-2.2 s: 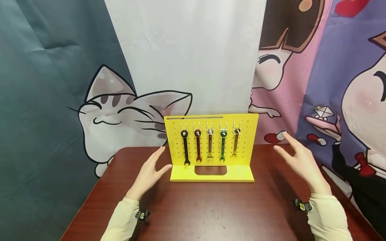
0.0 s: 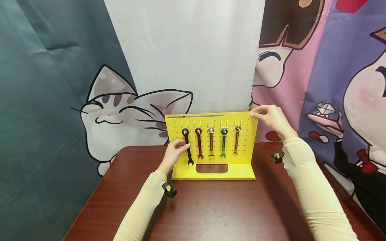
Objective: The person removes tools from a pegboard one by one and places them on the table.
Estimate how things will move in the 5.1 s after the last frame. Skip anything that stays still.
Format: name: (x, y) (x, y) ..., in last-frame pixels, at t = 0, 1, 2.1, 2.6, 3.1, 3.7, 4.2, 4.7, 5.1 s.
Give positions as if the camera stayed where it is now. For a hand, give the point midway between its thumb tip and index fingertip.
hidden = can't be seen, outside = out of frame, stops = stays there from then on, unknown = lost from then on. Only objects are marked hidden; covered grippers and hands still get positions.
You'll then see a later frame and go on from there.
black wrench: (188, 147) (185, 151) (176, 153) (163, 156) (163, 168) (164, 180) (164, 184) stops
left hand: (188, 144) (187, 144) (176, 146) (164, 149) (164, 161) (166, 171) (167, 175) (166, 177) (166, 178)

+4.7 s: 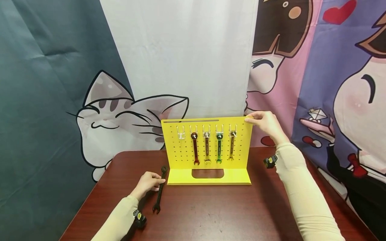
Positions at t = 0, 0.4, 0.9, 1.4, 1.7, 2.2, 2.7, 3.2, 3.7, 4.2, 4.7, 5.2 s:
left hand: (162, 182) (162, 183) (162, 184) (162, 184) (162, 184) (163, 184) (163, 184) (163, 184) (163, 177) (172, 160) (186, 151) (193, 146)

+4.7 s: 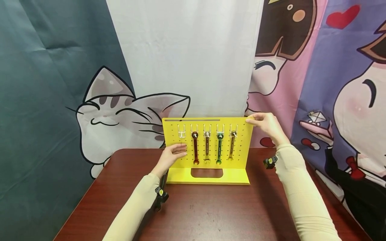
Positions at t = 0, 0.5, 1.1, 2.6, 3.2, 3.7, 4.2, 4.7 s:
red wrench: (195, 148) (195, 148) (197, 150) (191, 153) (185, 157) (167, 157) (151, 158) (152, 165)
left hand: (186, 149) (193, 145) (197, 147) (193, 147) (187, 151) (168, 150) (151, 150) (152, 157)

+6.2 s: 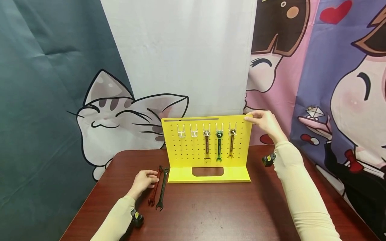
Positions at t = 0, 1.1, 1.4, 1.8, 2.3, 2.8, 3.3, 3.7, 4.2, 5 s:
left hand: (156, 178) (157, 180) (157, 180) (157, 180) (158, 176) (168, 165) (182, 156) (191, 151) (200, 146) (210, 146)

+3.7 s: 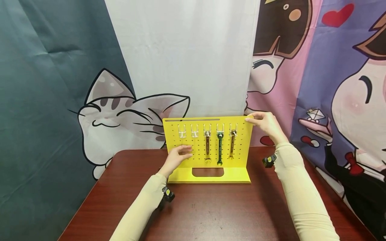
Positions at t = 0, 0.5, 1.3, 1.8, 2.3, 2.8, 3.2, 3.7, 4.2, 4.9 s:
silver wrench: (207, 147) (207, 147) (211, 149) (208, 150) (207, 150) (207, 153) (206, 156) (198, 156) (183, 153) (160, 148)
left hand: (192, 151) (200, 147) (210, 147) (209, 146) (208, 145) (208, 149) (208, 151) (200, 150) (184, 146) (159, 140)

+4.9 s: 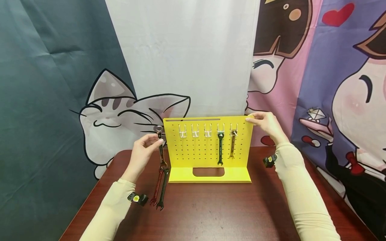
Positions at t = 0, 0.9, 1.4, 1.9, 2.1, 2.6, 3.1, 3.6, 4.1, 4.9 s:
silver wrench: (161, 148) (147, 158) (146, 168) (149, 175) (149, 178) (150, 180) (152, 182) stops
left hand: (160, 139) (147, 146) (149, 156) (151, 164) (151, 166) (152, 170) (154, 172) stops

